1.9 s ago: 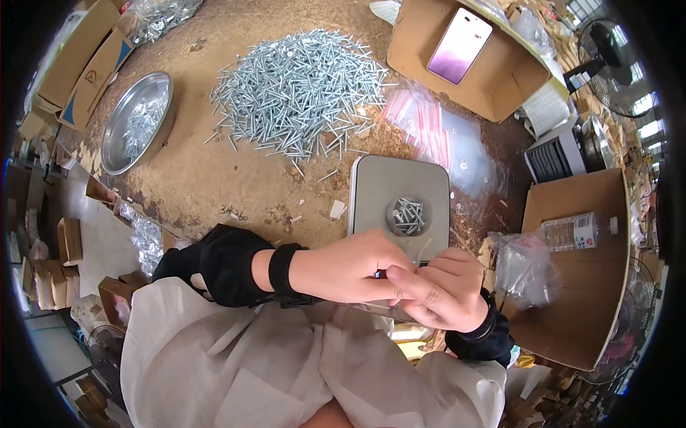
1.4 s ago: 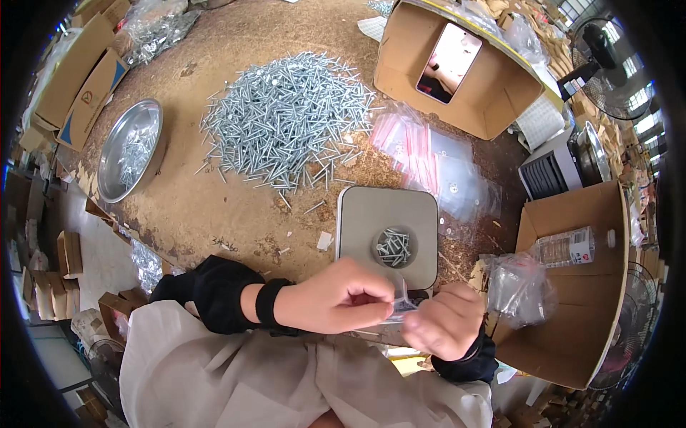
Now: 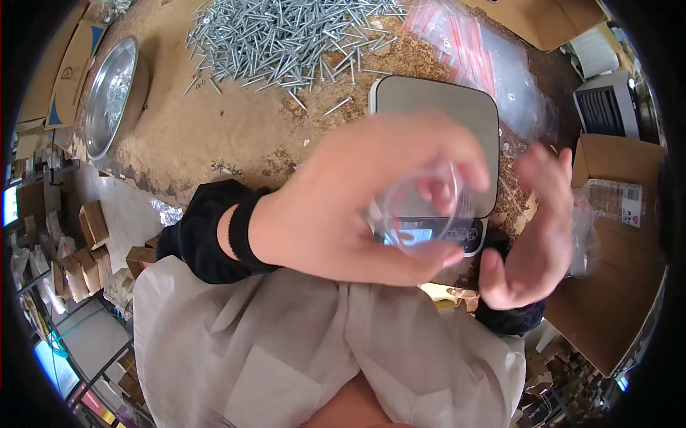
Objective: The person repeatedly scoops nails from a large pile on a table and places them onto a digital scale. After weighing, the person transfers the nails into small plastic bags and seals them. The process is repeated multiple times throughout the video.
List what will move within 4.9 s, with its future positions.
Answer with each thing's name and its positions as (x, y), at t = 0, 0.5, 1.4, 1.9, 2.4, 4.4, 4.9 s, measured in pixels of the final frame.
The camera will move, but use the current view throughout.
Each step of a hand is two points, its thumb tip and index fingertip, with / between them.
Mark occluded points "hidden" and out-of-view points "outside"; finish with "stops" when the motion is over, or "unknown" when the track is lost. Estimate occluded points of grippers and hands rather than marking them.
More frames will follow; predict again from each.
small translucent plastic cup: (450, 159) (450, 159) (491, 260) (485, 259) (490, 261) (490, 279) (496, 160)
small clear zip bag: (418, 209) (359, 128) (430, 232) (434, 232) (437, 230) (439, 233) (425, 215)
bunch of silver nails: (450, 160) (450, 160) (493, 257) (473, 241) (462, 232) (441, 236) (425, 220)
left hand: (435, 263)/(471, 181) (425, 286)/(424, 63) (440, 258)/(460, 219) (451, 266)/(486, 211) (444, 264)/(472, 219) (457, 266)/(458, 227) (450, 257)/(425, 219)
right hand: (481, 249)/(533, 197) (471, 207)/(508, 112) (463, 281)/(488, 174) (457, 290)/(472, 185) (485, 289)/(469, 178) (532, 312)/(476, 167) (487, 191)/(528, 123)

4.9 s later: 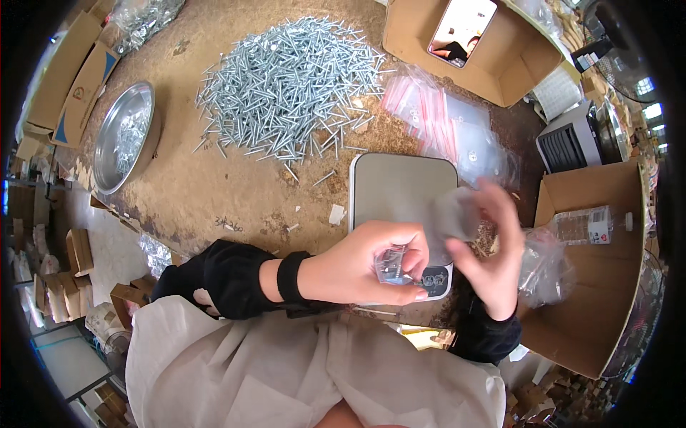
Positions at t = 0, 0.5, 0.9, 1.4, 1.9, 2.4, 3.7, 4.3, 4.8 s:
small translucent plastic cup: (454, 216) (420, 217) stops
small clear zip bag: (394, 265) (384, 274) (388, 297) (404, 282) (420, 288) (412, 299) hidden hidden hidden
bunch of silver nails: hidden hidden hidden hidden hidden hidden hidden (307, 127) (311, 96)
left hand: (417, 298)/(394, 268) (417, 317)/(388, 279) (412, 345)/(402, 302) (419, 314)/(436, 269) (404, 313)/(396, 307) (395, 288)/(390, 290) (298, 168)/(303, 126) (301, 139)/(296, 122) (317, 106)/(313, 89)
right hand: (448, 242)/(481, 182) (400, 299)/(393, 282) (390, 309)/(386, 294) (420, 303)/(432, 294) (407, 311)/(417, 299) (429, 314)/(443, 308) (433, 259)/(441, 262) (423, 261)/(433, 263) (445, 242)/(454, 231)

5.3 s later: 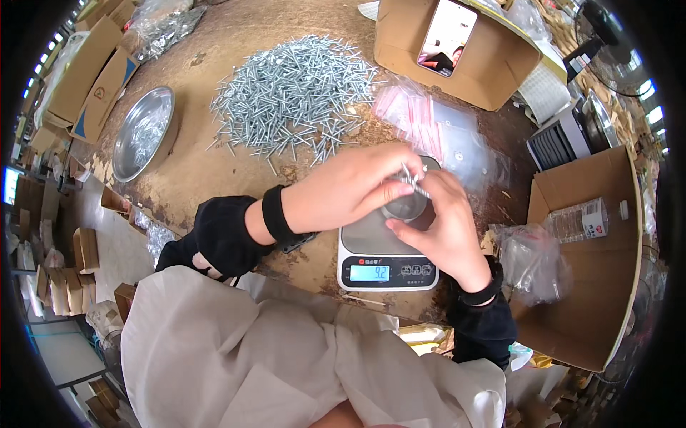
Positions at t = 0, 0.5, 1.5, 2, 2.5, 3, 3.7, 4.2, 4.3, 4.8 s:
small clear zip bag: hidden hidden (469, 176) (477, 168) (479, 172) (477, 171) (479, 171) (434, 236) (414, 247) (416, 241)
bunch of silver nails: (412, 182) (401, 208) stops
few silver nails: hidden hidden hidden (326, 171) (322, 175) (316, 134) hidden hidden hidden hidden
left hand: (407, 195)/(411, 177) (378, 174)/(379, 161) (397, 230)/(407, 209) (338, 127)/(324, 125) (316, 185)/(310, 169) (314, 130)/(314, 126) (339, 139)/(328, 138) (386, 271)/(400, 232) (384, 267)/(397, 225) (378, 285)/(376, 268)
right hand: (395, 224)/(407, 185) (396, 241)/(412, 179) (469, 185)/(469, 177) (480, 182)/(489, 187) (475, 192)/(485, 196) (469, 194)/(483, 199) (471, 195)/(482, 191) (442, 249)/(488, 225) (414, 273)/(429, 268) (417, 258)/(423, 241)

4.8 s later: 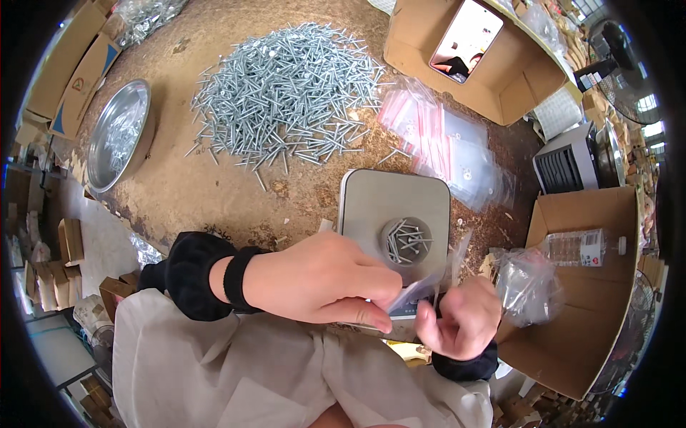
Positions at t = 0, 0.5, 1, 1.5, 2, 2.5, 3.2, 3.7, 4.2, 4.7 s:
small translucent plastic cup: (406, 241) (406, 241) (406, 241) (406, 241) (406, 241) (406, 241) (405, 249) (424, 306) (437, 235) (417, 240)
small clear zip bag: (423, 287) (396, 318) (372, 314) (357, 242) (362, 231) (364, 228) (364, 214) (389, 286) (381, 257) (400, 334)
bunch of silver nails: (406, 241) (406, 241) (406, 241) (406, 241) (406, 241) (406, 241) (404, 248) (407, 286) (378, 257) (391, 284)
left hand: (381, 331)/(380, 313) (391, 339)/(375, 330) (386, 330)/(402, 297) (379, 277)/(396, 236) (366, 236)/(396, 214) (360, 234)/(397, 203) (349, 221)/(384, 194) (397, 315)/(421, 280) (402, 284)/(425, 203) (391, 335)/(456, 328)
right hand: (421, 299)/(434, 293) (393, 332)/(387, 331) (392, 324)/(392, 329) (416, 283)/(447, 234) (412, 273)/(451, 201) (412, 272)/(443, 201) (396, 269)/(430, 195) (397, 328)/(438, 228) (429, 258)/(454, 200) (397, 328)/(406, 313)

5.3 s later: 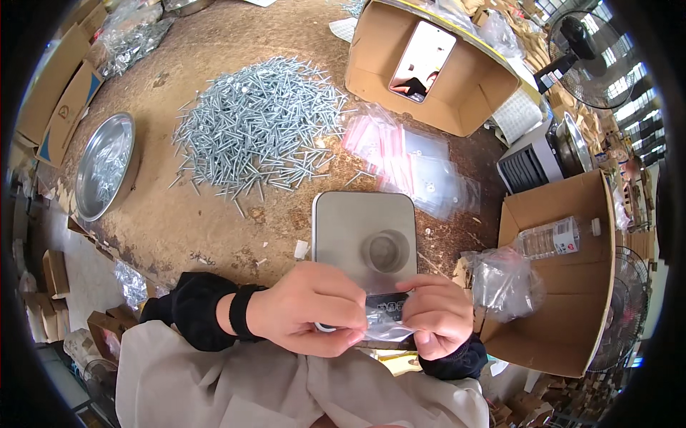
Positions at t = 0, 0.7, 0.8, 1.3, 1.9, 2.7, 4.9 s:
small clear zip bag: (386, 321) (366, 327) (333, 289) (101, 172) hidden hidden hidden
bunch of silver nails: (383, 320) (179, 235) (154, 219) (100, 176) hidden hidden hidden
bunch of silver nails: hidden hidden hidden hidden (310, 160) (311, 169) (377, 260)
left hand: (357, 332)/(357, 330) (339, 314)/(332, 315) (296, 285)/(289, 288) (111, 151)/(104, 134) (304, 193)/(319, 139) (298, 176)/(301, 165) (289, 195)/(303, 170)
right hand: (403, 331)/(403, 325) (385, 332)/(395, 329) (394, 326)/(407, 322) (404, 288)/(412, 287) (386, 269)/(411, 213) (384, 273)/(398, 219) (439, 220)/(445, 191)

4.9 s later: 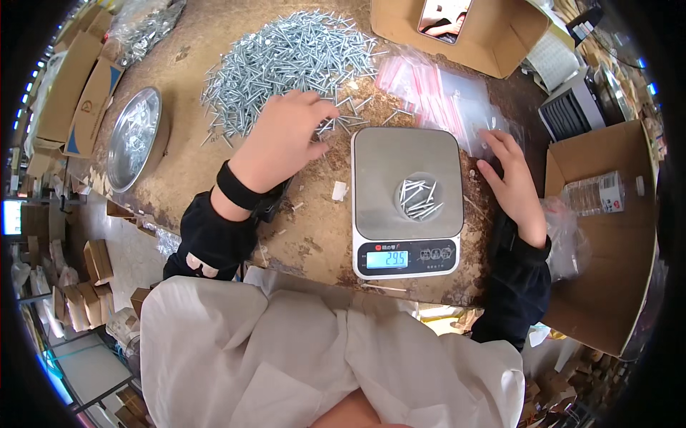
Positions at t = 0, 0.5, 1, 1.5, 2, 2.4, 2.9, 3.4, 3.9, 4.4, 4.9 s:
small clear zip bag: hidden hidden hidden hidden (495, 148) (493, 150) (440, 233) (436, 226) (427, 255) (410, 276) (414, 268)
few silver nails: (330, 125) (335, 131) (341, 139) (417, 187) hidden hidden hidden hidden hidden hidden hidden
left hand: (324, 138)/(335, 111) (334, 142)/(333, 126) (335, 137)/(331, 132) (409, 172)/(413, 147) (351, 114)/(363, 81) (392, 181)/(405, 131) (401, 272)/(408, 226) (407, 240)/(402, 227) (402, 280)/(379, 257) (399, 304)/(396, 288) (412, 285)/(402, 281)
right hand: (483, 164)/(487, 133) (479, 170)/(483, 137) (479, 172)/(482, 138) (478, 174)/(481, 139) (499, 164)/(500, 150) (494, 167)/(486, 144) (427, 255)/(413, 235) (436, 255)/(422, 237) (414, 287)/(415, 276) (413, 276)/(405, 265) (419, 271)/(415, 280)

